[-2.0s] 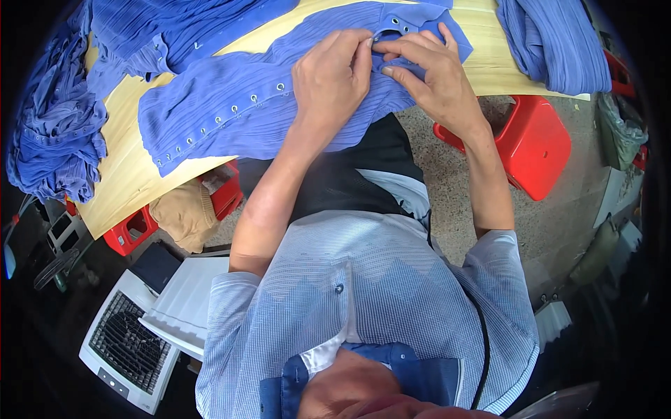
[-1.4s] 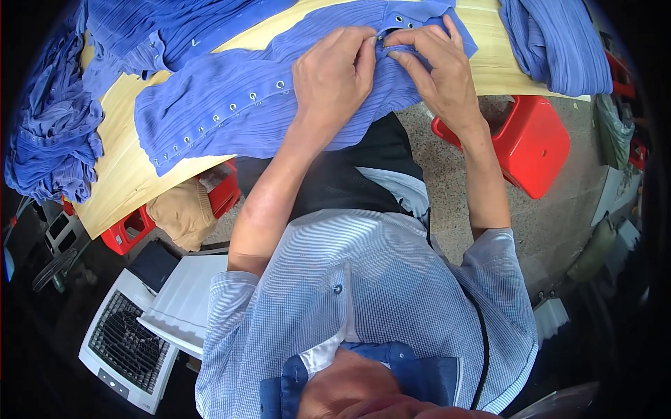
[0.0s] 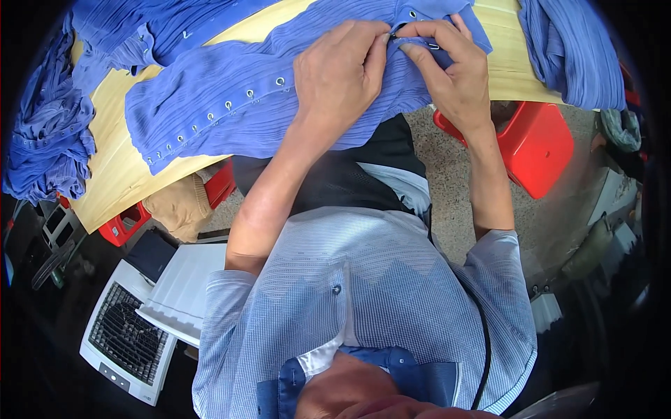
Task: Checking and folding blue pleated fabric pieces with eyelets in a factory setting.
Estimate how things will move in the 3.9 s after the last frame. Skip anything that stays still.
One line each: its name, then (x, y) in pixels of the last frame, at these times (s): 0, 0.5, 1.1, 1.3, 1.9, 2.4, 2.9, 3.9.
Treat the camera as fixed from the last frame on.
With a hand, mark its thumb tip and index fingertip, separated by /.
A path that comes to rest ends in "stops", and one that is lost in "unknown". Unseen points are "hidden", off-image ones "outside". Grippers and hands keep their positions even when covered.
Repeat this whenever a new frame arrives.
blue pleated cardigan with eyelets: (280, 82) (281, 81) (282, 80) (283, 80) (296, 71) (308, 69) stops
left hand: (380, 38)/(382, 29) (380, 39)/(383, 30) (382, 47)/(401, 27) (387, 48)/(405, 26) (408, 71)/(402, 59) (424, 45)/(424, 31) (419, 27)/(414, 25) (407, 24)/(405, 23)
right hand: (411, 44)/(406, 35) (403, 43)/(405, 33) (415, 39)/(412, 31) (419, 41)/(415, 36) (444, 64)/(450, 51) (441, 62)/(444, 51) (428, 56)/(434, 44) (416, 62)/(421, 53)

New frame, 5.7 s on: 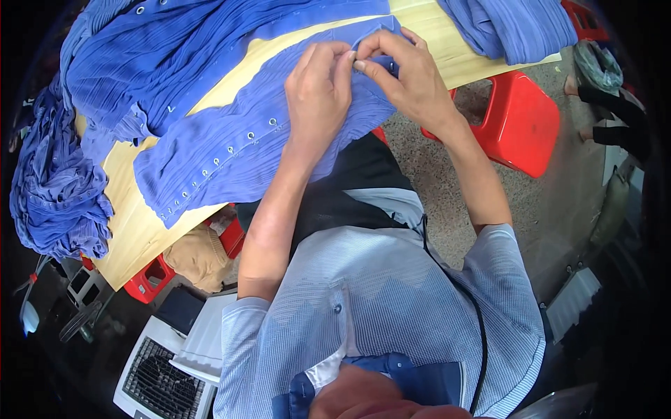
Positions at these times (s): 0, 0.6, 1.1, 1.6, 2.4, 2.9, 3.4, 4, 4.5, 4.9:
blue pleated cardigan with eyelets: (272, 120) (273, 120) (273, 121) (274, 120) (275, 119) (292, 108) stops
left hand: (350, 53)/(345, 48) (352, 52)/(346, 48) (353, 52)/(347, 52) (356, 53)/(352, 49) (370, 62)/(370, 58) (382, 70)/(380, 60) (380, 59)/(379, 49) (384, 53)/(381, 49) (381, 51)/(376, 46) (380, 50)/(375, 45)
right hand: (361, 68)/(362, 59) (369, 77)/(367, 64) (377, 75)/(368, 64) (370, 65)/(373, 55) (396, 61)/(390, 53) (402, 67)/(402, 58) (401, 64)/(399, 53) (398, 63)/(399, 51) (392, 63)/(397, 55) (397, 74)/(392, 57)

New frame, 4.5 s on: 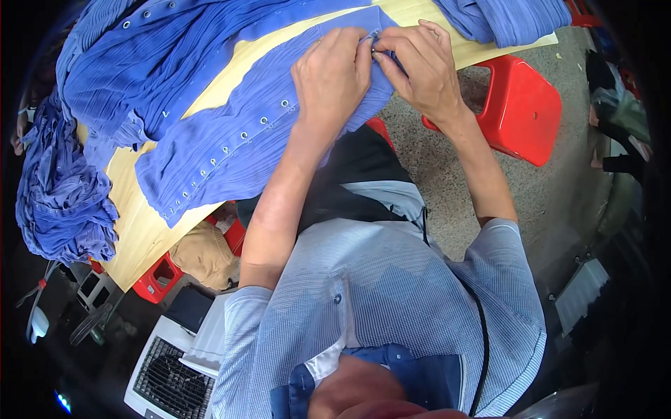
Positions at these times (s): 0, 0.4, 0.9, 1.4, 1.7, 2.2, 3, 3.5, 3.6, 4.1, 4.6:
blue pleated cardigan with eyelets: (283, 105) (282, 105) (282, 105) (281, 104) (283, 105) (283, 106) (289, 104) (255, 135) (288, 113) (256, 126) (243, 130)
left hand: (367, 44)/(362, 39) (366, 42)/(360, 38) (363, 41)/(358, 37) (363, 42)/(364, 38) (362, 44)/(365, 38) (368, 45)/(373, 34) (384, 52)/(370, 37) (302, 111)/(275, 89) (231, 147)/(199, 139) (176, 173)/(165, 189) (147, 183)/(151, 192)
right hand: (379, 55)/(382, 46) (385, 65)/(379, 49) (379, 50)/(387, 46) (378, 48)/(392, 51) (377, 45)/(393, 51) (391, 45)/(388, 33) (390, 37)/(395, 34) (423, 21)/(419, 9) (422, 17)/(419, 6) (378, 18)/(384, 3) outside

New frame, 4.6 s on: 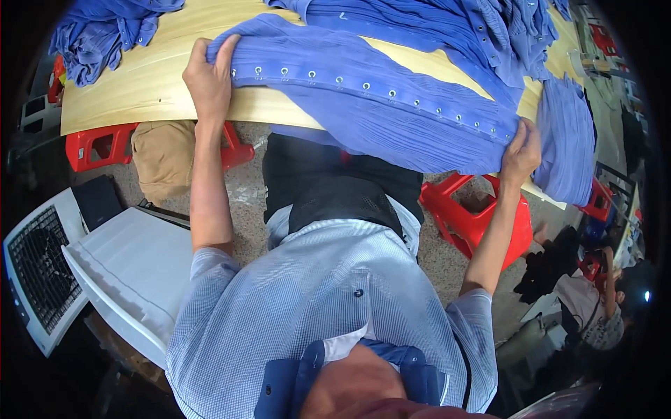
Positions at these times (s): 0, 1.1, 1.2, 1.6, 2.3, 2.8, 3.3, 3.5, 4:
blue pleated cardigan with eyelets: (377, 94) (390, 66) (388, 63) (385, 63) (383, 72) (399, 75) (377, 78) (364, 79) (343, 90)
left hand: (234, 39)/(222, 50) outside outside outside (259, 41)/(244, 62) (286, 29)/(259, 35) (259, 39)/(245, 40) (241, 43)/(225, 46) (225, 65)/(213, 63)
right hand: (522, 122)/(524, 120) (543, 119)/(540, 118) (540, 117)/(537, 115) (535, 115)/(533, 116) (532, 117)/(530, 116) (514, 115)/(520, 114) (517, 116)/(521, 113) (515, 110)/(519, 108) (506, 127)/(508, 123)

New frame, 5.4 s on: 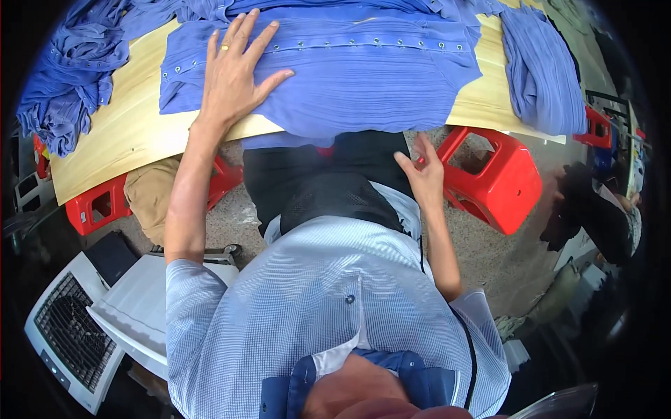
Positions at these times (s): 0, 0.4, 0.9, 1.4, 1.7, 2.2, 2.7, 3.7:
blue pleated cardigan with eyelets: (335, 69) (329, 70) (327, 76) (321, 65) (318, 60) (298, 59) (298, 62) (318, 57)
left hand: (288, 70)/(278, 25) (341, 151)/(325, 125) (280, 194)/(275, 182) (202, 72)/(208, 57) (211, 52)/(210, 40) (170, 67)/(182, 61) (124, 79)/(134, 79) (180, 72)/(188, 77)
right hand: (398, 151)/(417, 136) (390, 133)/(386, 126) (459, 119)/(442, 113) (445, 65)/(439, 84) (394, 62)/(416, 42) (399, 37)/(407, 33) (433, 44)/(444, 65) (451, 69)/(454, 62)

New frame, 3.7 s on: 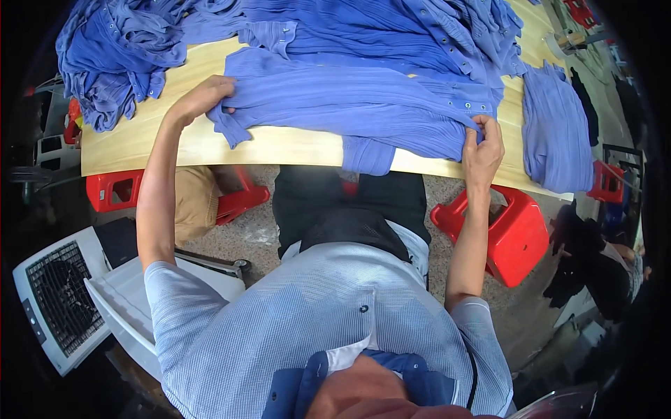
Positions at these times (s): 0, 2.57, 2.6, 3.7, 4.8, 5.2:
blue pleated cardigan with eyelets: (356, 103) (331, 116) (335, 121) (397, 119) (377, 116) (360, 116)
left hand: (230, 90)/(235, 96) (223, 131)/(238, 109) (225, 135)/(240, 112) (386, 135)/(393, 96) (181, 75)/(252, 65) (224, 100)/(272, 115)
right hand: (471, 126)/(475, 120) (437, 156)/(431, 137) (441, 160)/(436, 140) (509, 72)/(506, 65) (432, 98)/(434, 81) (395, 131)/(395, 100)

